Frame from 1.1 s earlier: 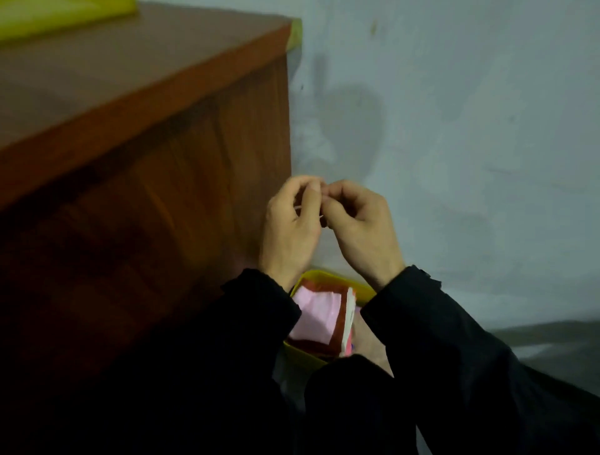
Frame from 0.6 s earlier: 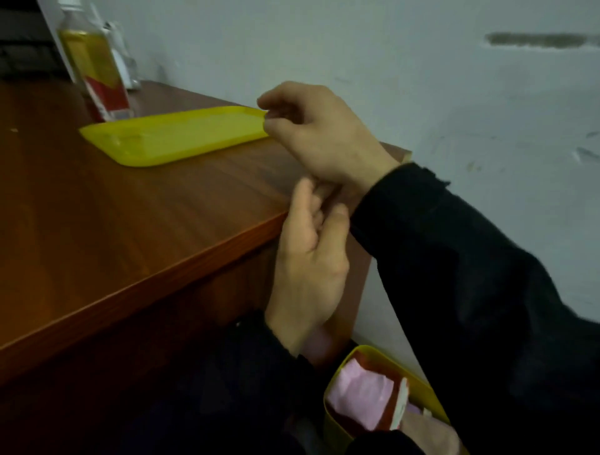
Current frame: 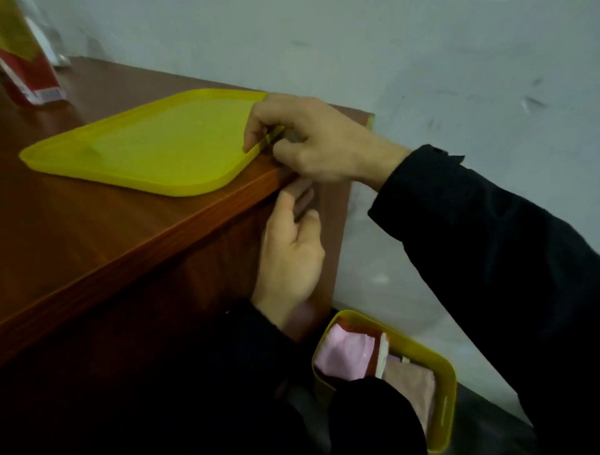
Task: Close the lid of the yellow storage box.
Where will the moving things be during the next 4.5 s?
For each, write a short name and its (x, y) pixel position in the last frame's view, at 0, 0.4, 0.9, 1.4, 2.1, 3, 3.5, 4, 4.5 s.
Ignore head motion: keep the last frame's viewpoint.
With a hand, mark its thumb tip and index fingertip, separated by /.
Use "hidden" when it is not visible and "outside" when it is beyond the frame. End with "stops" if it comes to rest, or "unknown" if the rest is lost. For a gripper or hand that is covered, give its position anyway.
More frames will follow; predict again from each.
yellow plastic lid: (169, 139) (541, 84) (423, 360) (388, 381) (385, 379) (387, 389) stops
left hand: (310, 212)/(310, 175) (350, 216)/(313, 176) (349, 333)/(356, 323) (328, 346)/(326, 347) (332, 330)/(329, 329) (334, 344)/(329, 348) (350, 322)/(350, 329) (340, 332)/(335, 333) (326, 364)/(321, 371)
right hand: (284, 153)/(258, 147) (532, 166)/(534, 145) (508, 421)/(499, 401) (454, 427)/(459, 427) (443, 422)/(451, 416) (457, 416)/(456, 417) (456, 381)/(451, 382) (452, 373)/(448, 373) (454, 372)/(449, 374)

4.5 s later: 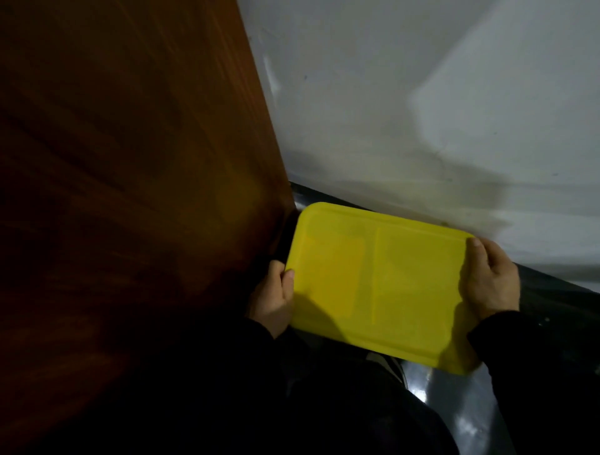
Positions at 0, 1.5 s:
left hand: (290, 270)/(285, 280) (363, 313)/(357, 271)
right hand: (474, 241)/(465, 242) (416, 325)/(435, 290)

